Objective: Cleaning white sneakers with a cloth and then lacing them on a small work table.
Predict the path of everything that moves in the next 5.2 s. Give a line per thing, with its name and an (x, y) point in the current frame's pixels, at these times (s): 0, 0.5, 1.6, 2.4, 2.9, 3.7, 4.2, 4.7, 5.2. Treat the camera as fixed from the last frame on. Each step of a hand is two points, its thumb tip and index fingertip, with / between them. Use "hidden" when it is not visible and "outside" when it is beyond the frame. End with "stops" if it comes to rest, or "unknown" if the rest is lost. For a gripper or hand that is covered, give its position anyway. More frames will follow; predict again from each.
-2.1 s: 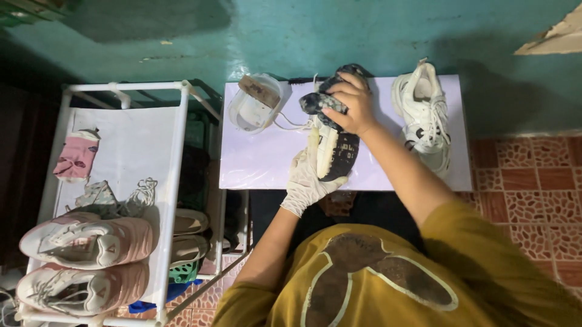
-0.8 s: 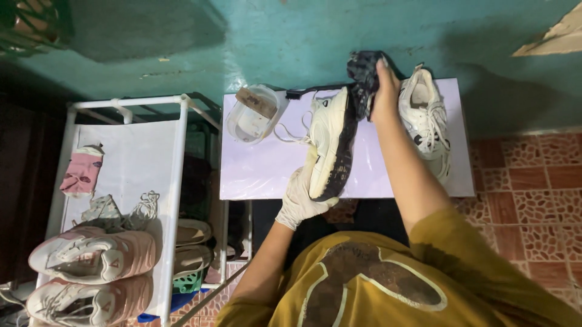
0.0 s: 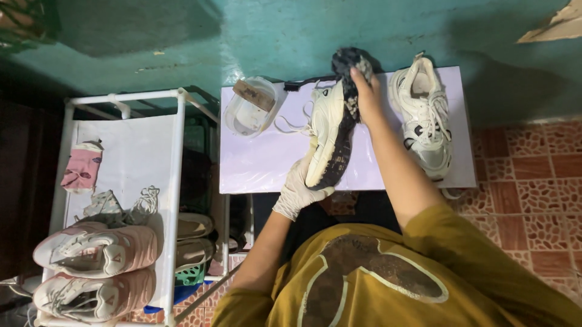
white sneaker with black trim: (331, 133) (328, 128) (324, 137) (323, 145) (324, 127) (328, 125) (363, 125) (356, 123) (334, 133)
dark patterned cloth: (350, 73) (371, 84) (326, 91) (331, 93) (322, 141) (318, 155) (469, 108) (423, 116) (422, 98)
left hand: (331, 190)/(312, 139) (332, 181)/(302, 132) (339, 180)/(304, 133) (345, 184)/(327, 161) (340, 186)/(326, 161) (340, 180)/(328, 161) (360, 179)/(363, 139) (369, 181)/(373, 150) (367, 188)/(371, 156)
right hand: (356, 66)/(359, 64) (381, 79)/(384, 77) (321, 108)/(333, 81) (335, 105)/(339, 86) (317, 157)/(323, 131) (304, 168)/(319, 158) (488, 93)/(498, 88) (419, 99)/(436, 98) (424, 85)/(424, 78)

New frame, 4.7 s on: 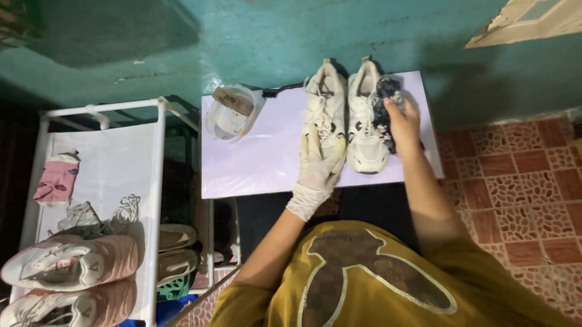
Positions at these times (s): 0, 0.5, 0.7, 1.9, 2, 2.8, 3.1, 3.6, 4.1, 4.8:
white sneaker with black trim: (325, 114) (303, 120) stops
dark patterned cloth: (387, 109) (384, 91) (359, 89) (364, 54) (391, 61) (397, 113) (362, 123) (302, 102) (312, 70) (302, 138)
left hand: (343, 171)/(344, 142) (340, 176)/(342, 146) (356, 183)/(352, 145) (350, 180)/(351, 146) (352, 178)/(353, 146) (295, 141)/(271, 127) (300, 144)/(281, 125) (295, 147)/(274, 126) (293, 150)/(276, 129) (276, 146)/(273, 133)
right hand: (382, 93)/(398, 93) (384, 79)/(384, 73) (331, 98)/(343, 91) (376, 35)/(369, 41) (407, 35)/(392, 36) (388, 117)/(397, 104) (350, 135)/(362, 117) (284, 122)/(290, 97) (299, 75)/(311, 69) (294, 142)/(297, 141)

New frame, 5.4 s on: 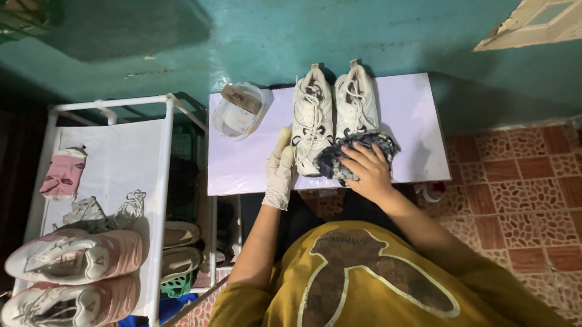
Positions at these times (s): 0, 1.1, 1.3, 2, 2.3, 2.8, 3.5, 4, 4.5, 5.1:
dark patterned cloth: (353, 154) (349, 86) (361, 58) (396, 64) (420, 115) (418, 117) (428, 119) stops
left hand: (289, 146)/(284, 129) (293, 146)/(287, 132) (294, 149)/(288, 134) (291, 145)/(283, 131) (333, 125)/(319, 88) (295, 139)/(298, 137) (312, 127)/(313, 107) (291, 128)/(281, 119) (267, 145)/(266, 144) (280, 152)/(278, 150)
right hand: (340, 172)/(340, 159) (338, 92)/(352, 94) (350, 66)/(353, 60) (417, 36)/(396, 43) (426, 84)/(420, 87) (420, 94)/(444, 82) (327, 105)/(325, 102) (332, 89)/(334, 87) (348, 72)/(346, 68) (329, 96)/(323, 94)

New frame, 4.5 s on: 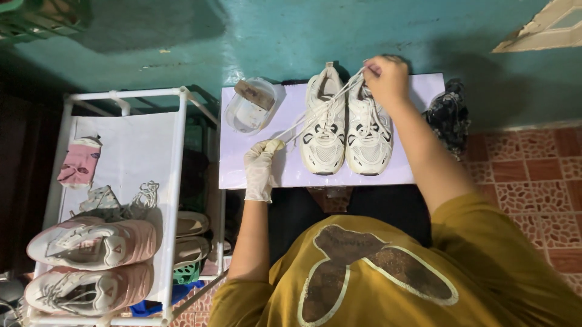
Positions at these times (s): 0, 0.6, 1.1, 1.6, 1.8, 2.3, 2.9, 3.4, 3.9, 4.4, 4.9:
left hand: (279, 141)/(279, 140) (293, 149)/(290, 146) (292, 147)/(292, 147) (297, 139)/(296, 141) (310, 125)/(309, 123) (321, 113)/(317, 108) (327, 111)/(317, 107) (304, 116)/(300, 115) (311, 122)/(306, 119) (296, 117)/(293, 118) (300, 130)/(292, 115)
right hand: (365, 69)/(364, 64) (346, 94)/(340, 91) (343, 106)/(327, 102) (356, 57)/(356, 58) (384, 24)/(382, 25) outside (363, 94)/(364, 91) (344, 110)/(351, 107) (339, 113)/(345, 108) (350, 98)/(350, 102) (360, 100)/(360, 92)

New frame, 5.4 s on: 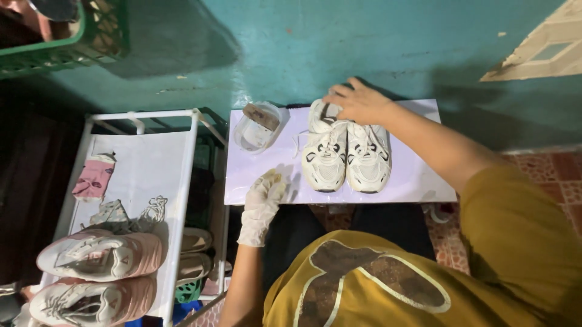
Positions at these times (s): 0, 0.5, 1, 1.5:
white sneaker with black trim: (326, 145) (369, 138) (372, 158) (358, 148)
white sneaker with black trim: (368, 147) (398, 175) (414, 136) (401, 144)
left hand: (287, 186)/(283, 177) (297, 172)/(293, 166) (365, 172)/(333, 152) (378, 174)/(339, 140)
right hand: (346, 116)/(343, 119) (404, 145)/(403, 138) (418, 157)/(424, 152) (412, 174)/(419, 155)

